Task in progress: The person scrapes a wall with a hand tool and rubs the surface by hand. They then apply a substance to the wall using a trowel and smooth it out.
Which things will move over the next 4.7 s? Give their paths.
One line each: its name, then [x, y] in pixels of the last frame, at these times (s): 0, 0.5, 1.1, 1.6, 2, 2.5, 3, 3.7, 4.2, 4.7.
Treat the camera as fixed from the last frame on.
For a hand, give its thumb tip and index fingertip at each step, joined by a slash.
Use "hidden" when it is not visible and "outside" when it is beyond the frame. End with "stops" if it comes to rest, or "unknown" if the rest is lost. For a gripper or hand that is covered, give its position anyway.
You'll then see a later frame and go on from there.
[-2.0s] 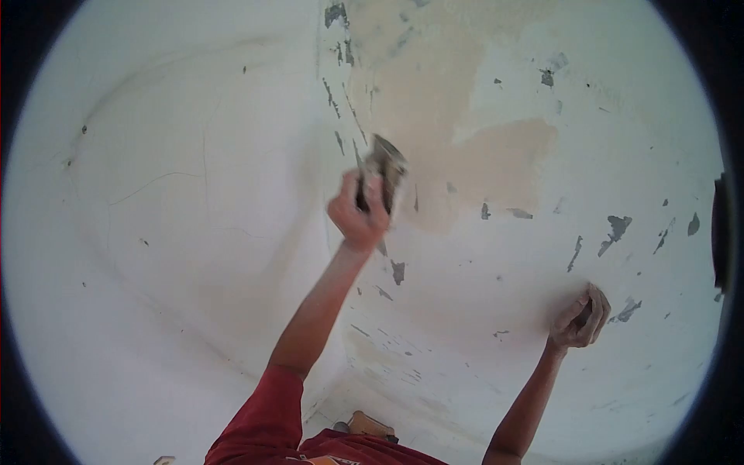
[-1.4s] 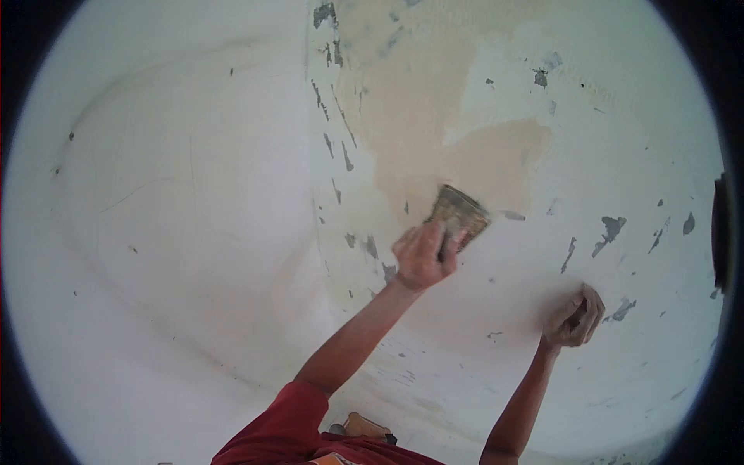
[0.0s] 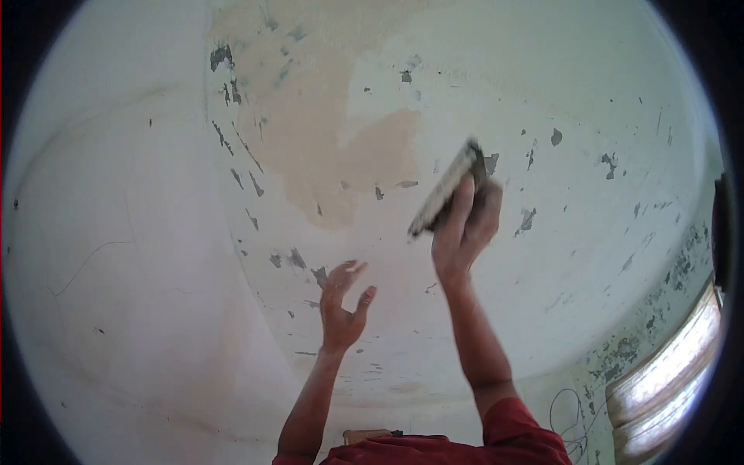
rectangular hand trowel: [448, 189] [422, 72] [477, 92] [390, 126] [395, 77] [413, 128] [368, 101] [382, 86] [471, 87] [354, 115]
left hand: [374, 290]/[363, 266] [357, 291]/[341, 264] [362, 287]/[332, 257] [361, 291]/[334, 260] [356, 290]/[330, 260] [355, 290]/[331, 259] [356, 289]/[332, 260] [353, 289]/[330, 259] stops
right hand: [470, 179]/[464, 187] [419, 67]/[428, 55] [480, 74]/[483, 79] [391, 106]/[404, 99] [393, 76]/[401, 61] [412, 117]/[421, 107] [371, 87]/[385, 81] [381, 92]/[381, 71] [480, 72]/[484, 76] [354, 105]/[362, 94]

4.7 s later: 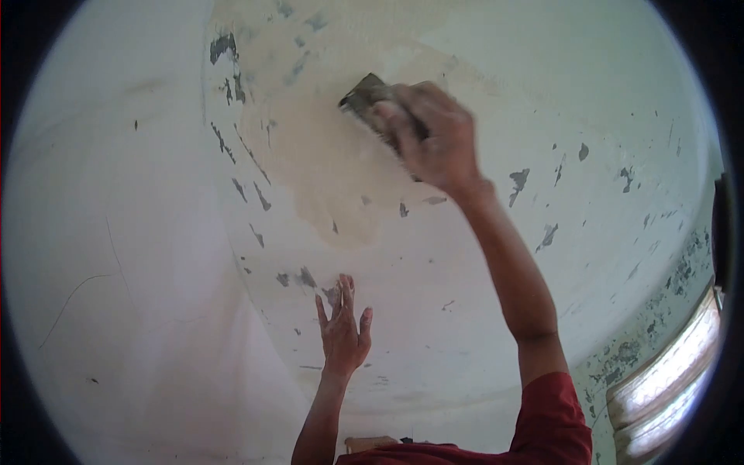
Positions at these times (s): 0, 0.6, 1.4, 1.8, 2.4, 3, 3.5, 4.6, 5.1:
rectangular hand trowel: [387, 122] [373, 164] [476, 133] [357, 204] [357, 301] [427, 286] [447, 313] [514, 350] [514, 365]
left hand: [370, 310]/[342, 277] [339, 332]/[310, 307] [333, 374]/[319, 359] [318, 385]/[305, 374] [323, 387]/[312, 374] [342, 395]/[337, 384] [409, 383]/[402, 365] [499, 366]/[494, 355] [500, 379]/[494, 360]
right hand: [388, 110]/[397, 97] [369, 169]/[379, 149] [479, 115]/[494, 106] [355, 209]/[365, 191] [347, 289]/[349, 282] [442, 283]/[425, 274] [461, 315]/[451, 306] [528, 353]/[520, 343] [527, 371]/[523, 359]

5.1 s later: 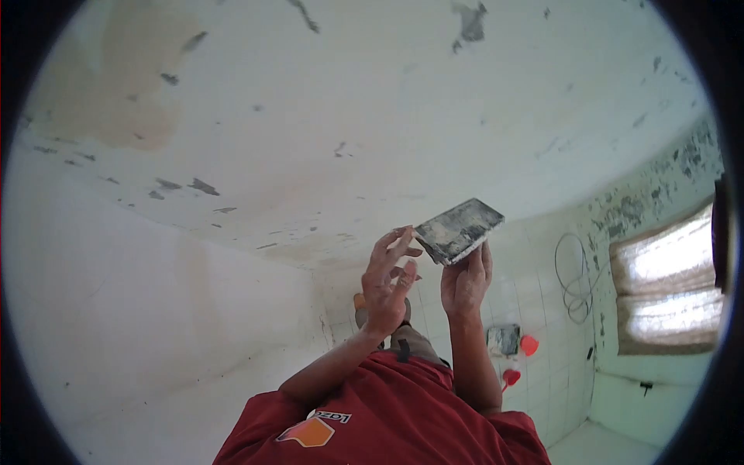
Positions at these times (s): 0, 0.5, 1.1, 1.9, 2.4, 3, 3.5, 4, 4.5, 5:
rectangular hand trowel: [458, 230] [424, 188] [401, 137] [452, 153] hidden hidden hidden [166, 81] [330, 199] [379, 295]
left hand: [416, 264]/[409, 231] [199, 226]/[254, 155] unknown
right hand: [477, 242]/[472, 222] [446, 203]/[433, 183] [438, 155]/[413, 127] [483, 173]/[467, 146] unknown

